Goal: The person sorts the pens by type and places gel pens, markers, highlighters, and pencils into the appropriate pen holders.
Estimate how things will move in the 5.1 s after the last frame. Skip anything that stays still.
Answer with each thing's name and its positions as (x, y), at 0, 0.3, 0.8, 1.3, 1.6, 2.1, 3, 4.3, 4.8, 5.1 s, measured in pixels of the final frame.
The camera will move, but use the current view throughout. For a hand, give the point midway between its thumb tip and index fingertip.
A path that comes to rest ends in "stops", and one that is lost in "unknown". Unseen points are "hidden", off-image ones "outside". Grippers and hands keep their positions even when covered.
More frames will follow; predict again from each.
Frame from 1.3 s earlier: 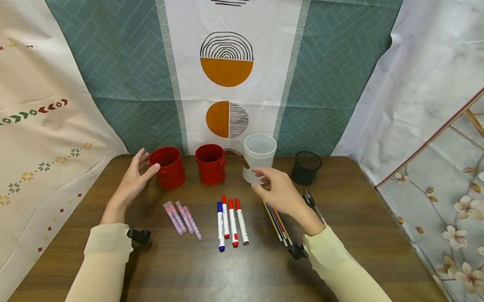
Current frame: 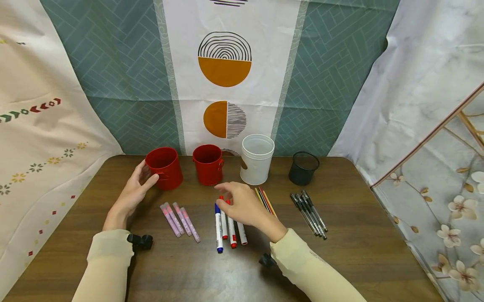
pink highlighter: (170, 221) (170, 221) (170, 221) (170, 221) (170, 221) (164, 217) (159, 220) (180, 183) (179, 166) (178, 155)
right hand: (213, 195) (208, 196) (189, 209) (169, 219) (167, 223) (167, 225) (165, 227) (179, 185) (177, 168) (177, 157)

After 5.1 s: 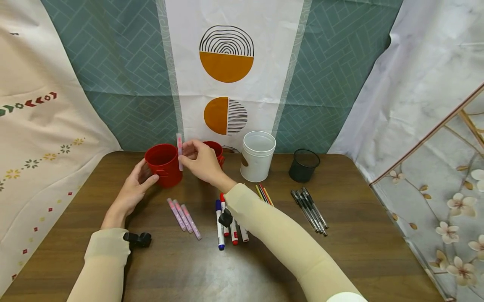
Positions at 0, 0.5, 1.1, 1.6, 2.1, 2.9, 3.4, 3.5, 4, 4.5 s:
pink highlighter: (180, 152) (175, 138) (169, 137) (166, 139) (165, 144) (161, 159) stops
right hand: (178, 154) (172, 140) (167, 139) (163, 141) (163, 145) (166, 144) (172, 157) (172, 162) (171, 188) (172, 205)

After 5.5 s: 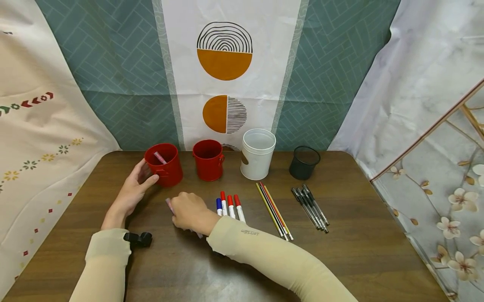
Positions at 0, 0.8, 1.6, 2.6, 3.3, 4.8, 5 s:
pink highlighter: (171, 206) (166, 210) (169, 207) (171, 182) (177, 151) (167, 141) (167, 142)
right hand: (174, 216) (171, 218) (169, 212) (170, 186) (175, 153) (165, 143) (164, 144)

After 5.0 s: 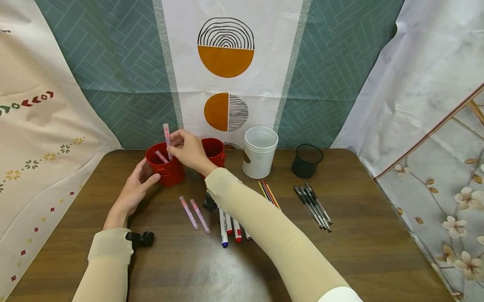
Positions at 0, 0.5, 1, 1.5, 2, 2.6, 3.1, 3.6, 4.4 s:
pink highlighter: (168, 142) (168, 151) (164, 156) stops
pink highlighter: (188, 212) (188, 212) (188, 212) (188, 212) (188, 212) (188, 212) (188, 212) (185, 211) (177, 212)
right hand: (165, 144) (164, 146) (168, 147) (176, 159) (179, 179) (182, 198) (186, 208) (185, 212) (179, 217)

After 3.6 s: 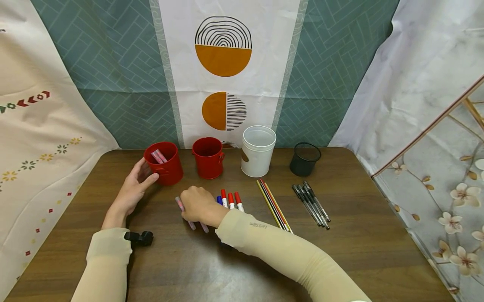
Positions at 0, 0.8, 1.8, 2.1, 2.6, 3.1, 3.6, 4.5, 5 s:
pink highlighter: (183, 209) (175, 211) (175, 206) (172, 196) (172, 171) (170, 149) (166, 142) (163, 143) (162, 146)
right hand: (183, 212) (178, 216) (172, 206) (169, 196) (169, 170) (166, 148) (162, 140) (160, 142) (159, 147)

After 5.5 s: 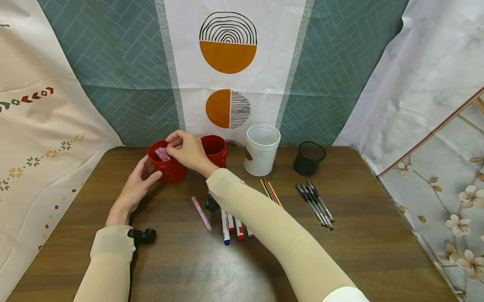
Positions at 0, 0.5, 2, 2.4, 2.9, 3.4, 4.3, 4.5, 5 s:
pink highlighter: (201, 213) (201, 213) (201, 213) (201, 213) (201, 209) (198, 209) (192, 214) (191, 211) (190, 200)
right hand: (164, 145) (176, 149) (194, 190) (191, 204) (197, 210) (199, 216) (196, 217) (193, 214) (189, 202)

